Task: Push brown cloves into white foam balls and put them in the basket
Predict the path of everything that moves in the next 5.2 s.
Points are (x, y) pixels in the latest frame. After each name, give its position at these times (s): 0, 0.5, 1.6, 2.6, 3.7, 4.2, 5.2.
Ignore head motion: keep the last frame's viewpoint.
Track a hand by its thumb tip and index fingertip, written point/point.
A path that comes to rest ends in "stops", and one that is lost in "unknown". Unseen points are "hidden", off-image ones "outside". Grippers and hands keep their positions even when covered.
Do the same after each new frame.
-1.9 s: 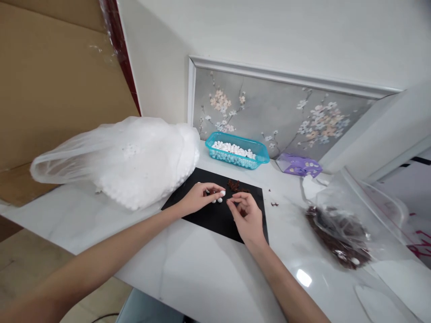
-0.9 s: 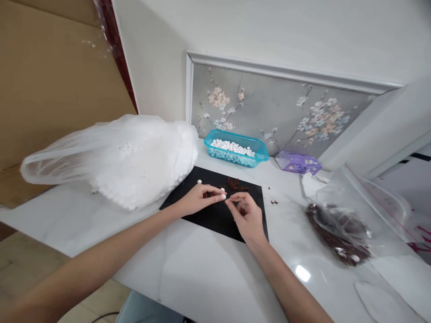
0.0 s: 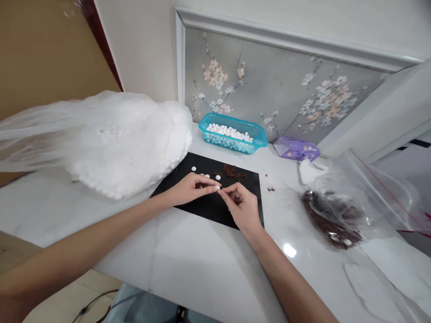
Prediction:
white foam ball: hidden hidden (167, 203) (224, 200) (221, 188) (221, 191) (198, 176)
left hand: (218, 190)/(221, 187) (217, 192)/(222, 191) (190, 166)/(191, 159) (227, 205)/(221, 199) (224, 190)/(223, 188) (225, 194)/(224, 192) (197, 173)/(196, 166)
right hand: (221, 192)/(224, 196) (221, 194)/(217, 184) (240, 185)/(239, 175) (240, 184)/(240, 186) (228, 188)/(227, 192) (227, 191)/(232, 197) (239, 182)/(234, 179)

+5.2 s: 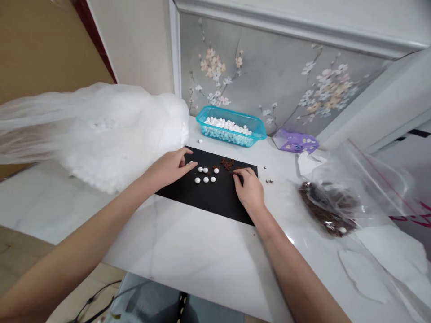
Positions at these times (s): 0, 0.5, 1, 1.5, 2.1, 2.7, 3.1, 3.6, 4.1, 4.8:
white foam ball: (195, 169) (184, 162) (213, 178) (218, 183) (218, 181) (215, 181) (206, 168) (180, 164) stops
white foam ball: (197, 180) (197, 180) (197, 180) (197, 180) (197, 180) (197, 180) (197, 180) (197, 180) (200, 183) (210, 193)
left hand: (194, 165)/(193, 159) (192, 158)/(196, 158) (216, 177)/(215, 175) (219, 180)/(221, 186) (217, 178)/(221, 182) (217, 180)/(220, 184) (208, 166)/(208, 168) (181, 164)/(181, 164) (199, 181)/(198, 177) (211, 196)/(208, 194)
right hand: (236, 174)/(232, 172) (237, 174)/(235, 176) (238, 174)/(234, 174) (225, 181)/(222, 183) (221, 185)/(221, 180) (218, 185)/(219, 188) (228, 180)/(223, 173) (236, 177)/(231, 175) (238, 175)/(235, 176) (216, 188)/(214, 191)

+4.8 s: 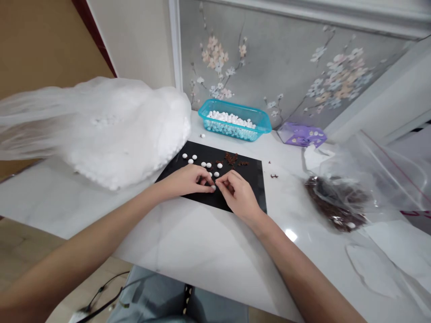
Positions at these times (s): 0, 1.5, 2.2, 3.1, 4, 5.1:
white foam ball: (213, 188) hidden hidden (203, 174) (201, 167) hidden
brown clove: hidden hidden hidden hidden (231, 166) (221, 171)
left hand: (215, 191)/(211, 189) (217, 194)/(210, 191) (216, 194)/(212, 190) (204, 176)/(202, 175) (199, 170)/(198, 166) (214, 181)/(211, 179)
right hand: (220, 182)/(218, 186) (225, 194)/(216, 193) (224, 197)/(214, 196) (238, 166)/(239, 164) (232, 168)/(229, 170) (223, 174)/(221, 176)

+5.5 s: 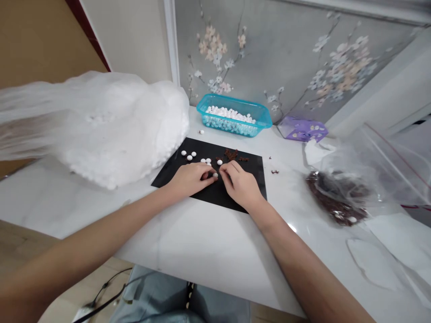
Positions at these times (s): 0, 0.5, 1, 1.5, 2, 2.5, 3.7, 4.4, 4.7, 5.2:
white foam ball: (215, 175) (215, 175) (215, 174) (214, 174) (213, 174) (213, 175) (216, 172) (219, 183) (214, 177) (215, 177)
brown clove: hidden hidden hidden hidden hidden hidden (228, 165) (229, 165) (219, 172) (218, 174)
left hand: (216, 178)/(214, 176) (217, 178)/(214, 177) (218, 178)/(212, 178) (217, 178)/(213, 177) (218, 177)/(212, 177) (213, 178)/(211, 176) (206, 168)/(206, 167) (219, 185)/(221, 183) (215, 179)/(215, 175) (215, 180)/(213, 177)
right hand: (222, 172)/(220, 173) (219, 173)/(217, 174) (220, 175)/(214, 174) (224, 182)/(215, 179) (223, 182)/(213, 177) (237, 168)/(230, 162) (231, 166)/(227, 165) (233, 165)/(231, 167) (224, 173)/(218, 174) (222, 176)/(216, 177)

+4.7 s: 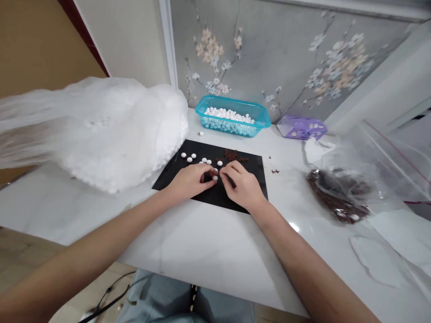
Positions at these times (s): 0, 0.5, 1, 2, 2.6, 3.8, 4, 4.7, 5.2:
white foam ball: (215, 179) (215, 178) (215, 179) hidden (212, 170) (212, 170) (212, 170) (217, 176) (218, 177)
brown clove: hidden hidden hidden hidden hidden (235, 162) (234, 162) (221, 171) (220, 173)
left hand: (216, 181)/(216, 177) (215, 182)/(214, 178) (216, 181)/(214, 179) (216, 179)/(214, 178) (201, 170)/(200, 168) (208, 165)/(210, 162) (211, 163)/(212, 160) (216, 179)/(218, 177) (217, 180)/(218, 173)
right hand: (224, 174)/(219, 175) (223, 177)/(217, 178) (222, 180)/(215, 180) (226, 182)/(218, 179) (238, 164)/(233, 162) (239, 163)/(235, 164) (238, 162)/(234, 164) (224, 172)/(221, 173) (222, 174)/(220, 175)

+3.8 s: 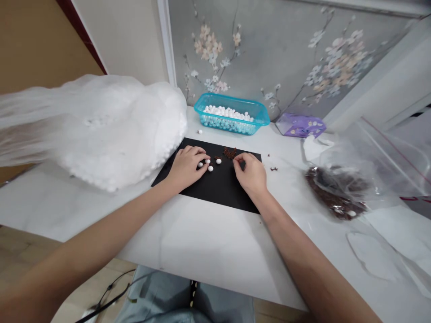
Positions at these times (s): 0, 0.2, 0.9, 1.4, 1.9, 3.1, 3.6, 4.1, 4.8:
white foam ball: (211, 169) (211, 169) (216, 174) (216, 174) (216, 174) (217, 174) (212, 167) (224, 177) (224, 177)
brown clove: (234, 160) (233, 159) (219, 169) (218, 171) (218, 173) hidden hidden hidden hidden
left hand: (207, 162)/(209, 160) (210, 161)/(210, 158) (215, 177)/(216, 175) (216, 178)/(217, 171) (216, 178)/(215, 168) (216, 177)/(217, 170) (211, 170)/(214, 165) (200, 158)/(205, 153) (201, 161)/(203, 157)
right hand: (237, 161)/(233, 162) (236, 160)/(232, 162) (222, 169)/(220, 171) (221, 171)/(218, 173) (222, 176)/(218, 176) (238, 164)/(233, 162) (247, 162)/(242, 159) (252, 159)/(248, 158) (248, 158)/(244, 160)

